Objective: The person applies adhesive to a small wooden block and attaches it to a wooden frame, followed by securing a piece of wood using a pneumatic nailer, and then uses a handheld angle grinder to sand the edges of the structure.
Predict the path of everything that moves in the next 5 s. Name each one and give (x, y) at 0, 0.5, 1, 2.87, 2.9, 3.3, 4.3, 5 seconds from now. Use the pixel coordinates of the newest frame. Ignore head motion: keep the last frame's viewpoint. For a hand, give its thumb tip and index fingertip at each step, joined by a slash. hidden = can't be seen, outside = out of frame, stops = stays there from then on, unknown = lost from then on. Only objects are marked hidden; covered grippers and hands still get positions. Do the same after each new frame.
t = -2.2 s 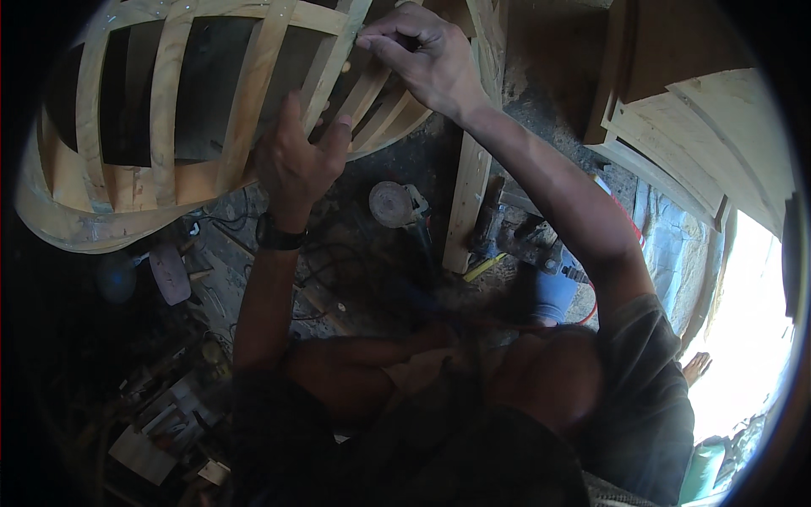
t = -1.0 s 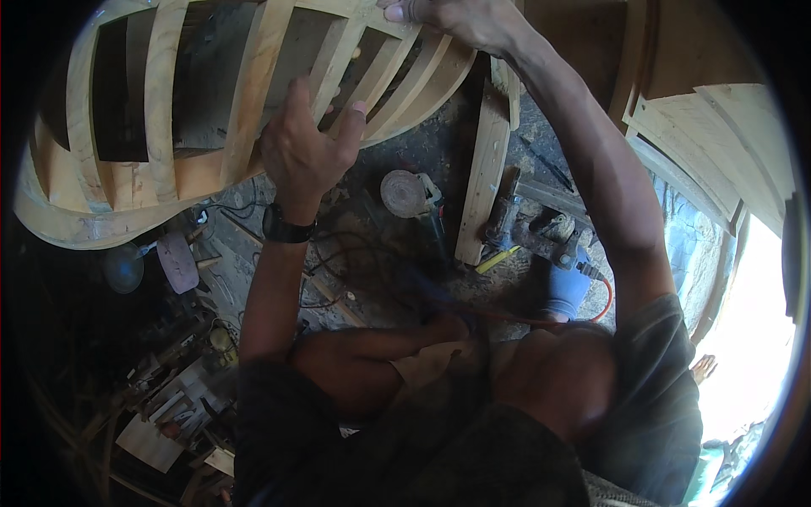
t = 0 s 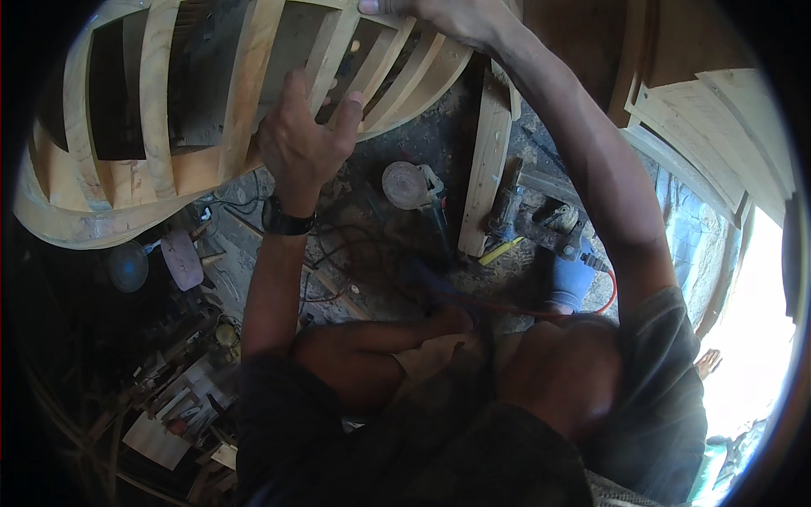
red and white glue bottle: hidden hidden (626, 187) (645, 200) stops
left hand: (357, 93)/(329, 77) (355, 91)/(324, 74) (359, 86)/(328, 67) (356, 89)/(329, 61) stops
right hand: (383, 4)/(387, 5) (445, 43)/(446, 14) (627, 220)/(642, 187) (519, 191)/(499, 169) (519, 191)/(499, 170) (495, 170)/(473, 154) (385, 73)/(388, 1) (402, 71)/(388, 3)

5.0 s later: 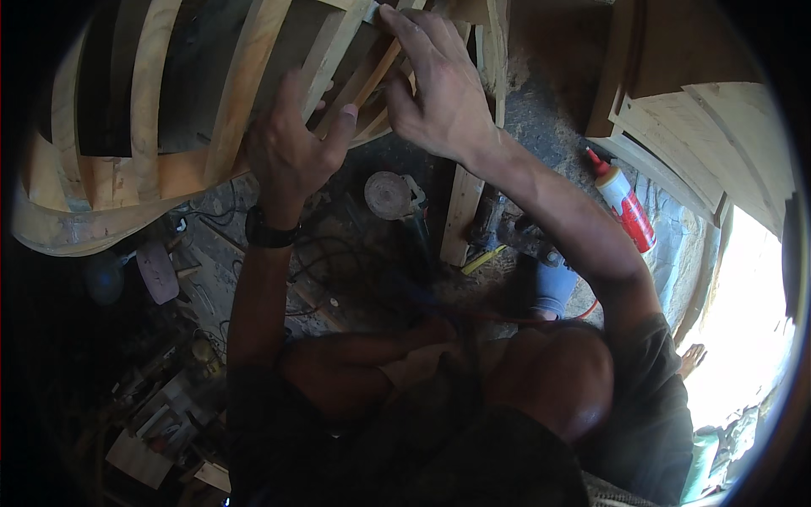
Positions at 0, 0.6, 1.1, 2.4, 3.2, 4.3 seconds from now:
pneumatic nailer: (507, 228) (507, 228) (507, 228) (507, 228) (507, 228) (443, 136)
left hand: (350, 109)/(318, 69) (350, 110)/(319, 78) (348, 108)/(319, 73) (343, 110)/(319, 78) (342, 133)/(300, 83) (310, 265)/(311, 259)
right hand: (390, 81)/(381, 12) (398, 83)/(377, 21) (392, 88)/(378, 30) (381, 94)/(377, 11) (526, 203)/(532, 195) (429, 177)/(421, 155)

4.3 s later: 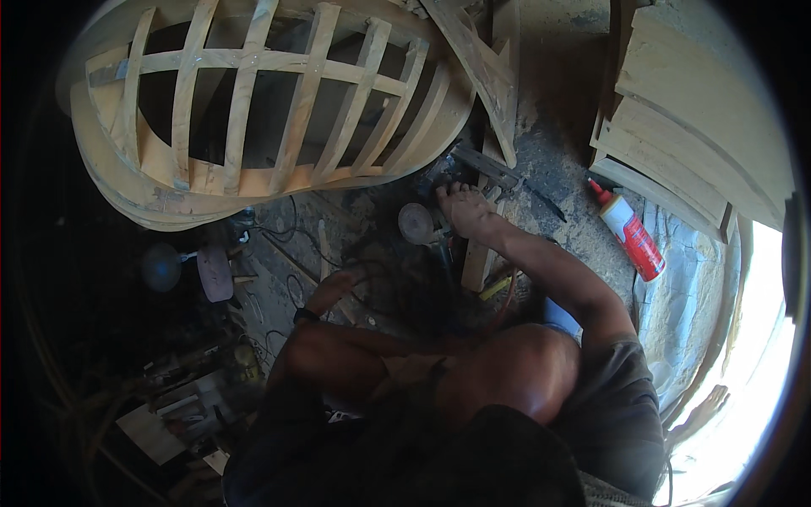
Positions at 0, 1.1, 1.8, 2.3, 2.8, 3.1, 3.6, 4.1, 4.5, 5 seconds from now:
angle grinder with sanding disc: (435, 241) (435, 241) (435, 249) (417, 256) (407, 266) (383, 267) (354, 231) (443, 204) (421, 167) (416, 158)
left hand: (352, 281)/(354, 278) (315, 292)/(321, 288) (437, 264)/(434, 263) (454, 266)/(450, 248) (445, 273)/(446, 258) (417, 275)/(418, 258) (389, 306)/(386, 268) (409, 286)/(418, 264) (217, 187)/(187, 188) (226, 176)/(211, 172)
right hand: (455, 212)/(448, 193) (443, 209)/(450, 210) (475, 227)/(489, 229) (462, 256)/(478, 251) (432, 293)/(439, 270) (404, 280)/(396, 252) (365, 257)/(354, 207) (455, 167)/(464, 136) (416, 150)/(465, 131) (411, 145)/(466, 127)

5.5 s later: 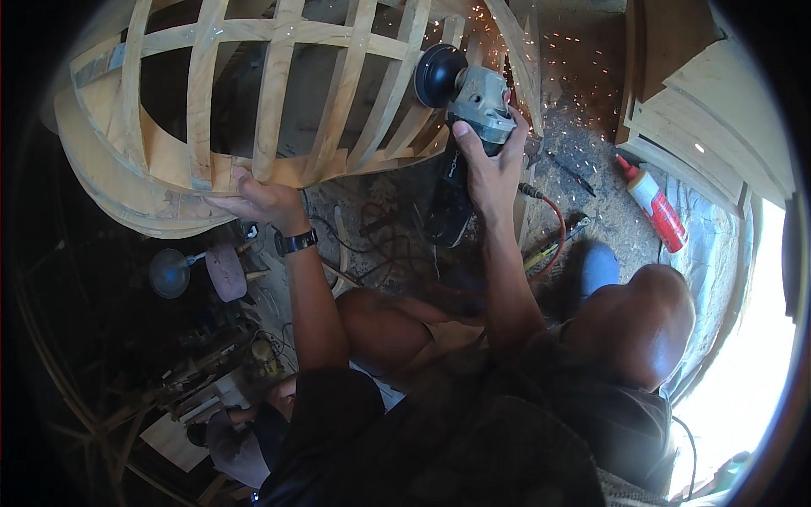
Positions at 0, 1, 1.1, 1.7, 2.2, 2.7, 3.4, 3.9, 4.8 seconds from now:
angle grinder with sanding disc: (468, 139) (481, 152) (473, 151) (475, 152) (466, 145) (466, 143) (469, 144) (461, 143) (452, 142)
right hand: (458, 124)/(505, 107) (483, 133)/(512, 123) (477, 134)/(506, 119) (477, 134)/(509, 124) (462, 133)/(499, 112) (464, 126)/(503, 110) (468, 132)/(505, 115) (453, 131)/(498, 111) (446, 129)/(492, 108)

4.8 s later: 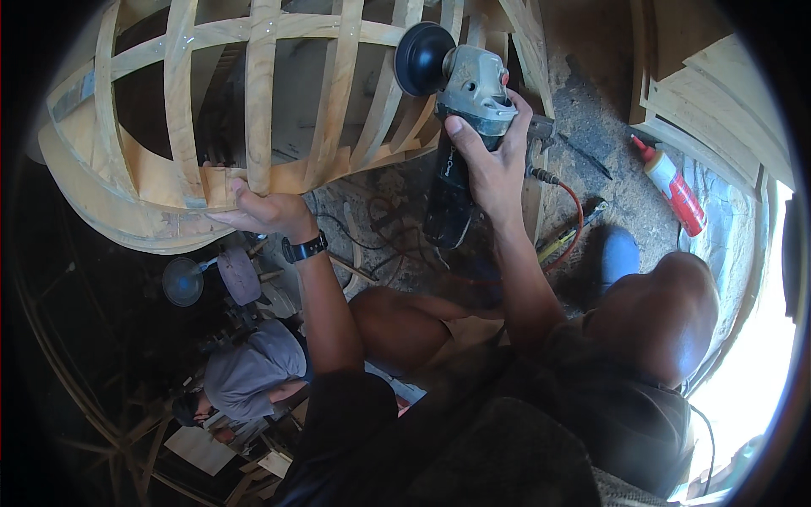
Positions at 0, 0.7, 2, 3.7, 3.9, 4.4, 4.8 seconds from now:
angle grinder with sanding disc: (463, 131) (492, 145) (488, 136) (479, 135) (472, 138) (482, 147) (453, 141)
right hand: (455, 117)/(502, 92) (497, 120)/(523, 109) (486, 112)/(518, 99) (471, 120)/(508, 99) (467, 122)/(506, 102) (491, 126)/(514, 112) (443, 140)/(495, 103)

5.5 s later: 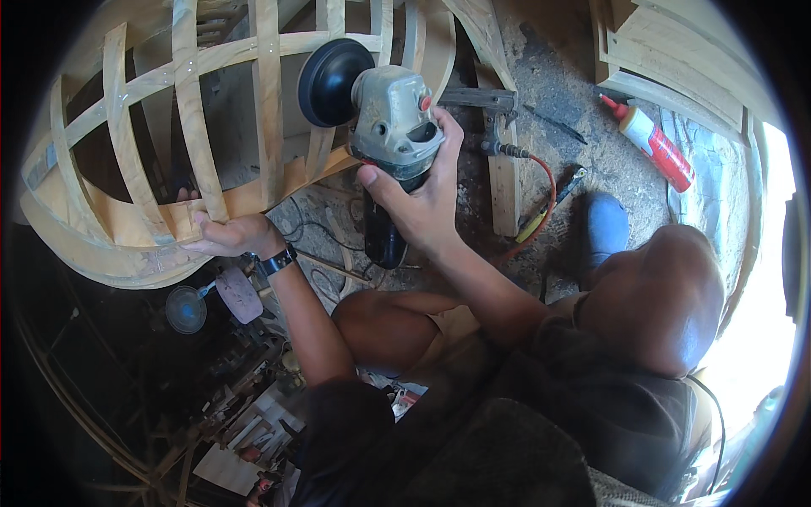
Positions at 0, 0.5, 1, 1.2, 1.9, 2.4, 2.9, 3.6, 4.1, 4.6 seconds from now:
angle grinder with sanding disc: (388, 152) (419, 132) (437, 123) (435, 123) (391, 127) (461, 140) (475, 125) (458, 135) (449, 173) (468, 194)
left hand: (204, 209)/(170, 216) (196, 213)/(169, 212) (197, 216)/(171, 211) (202, 210)/(167, 219) (203, 205)/(164, 214) (208, 198)/(175, 186) (206, 185)/(199, 170) (211, 183)/(187, 157) (417, 236)/(411, 187) (467, 262)/(477, 222)
right hand: (362, 173)/(424, 108) (407, 128)/(457, 95) (431, 97)/(467, 80) (436, 102)/(467, 82) (375, 125)/(432, 66) (491, 98)/(462, 99) (475, 74)/(454, 74) (453, 87)/(444, 82) (516, 137)/(464, 116) (503, 172)/(463, 161)

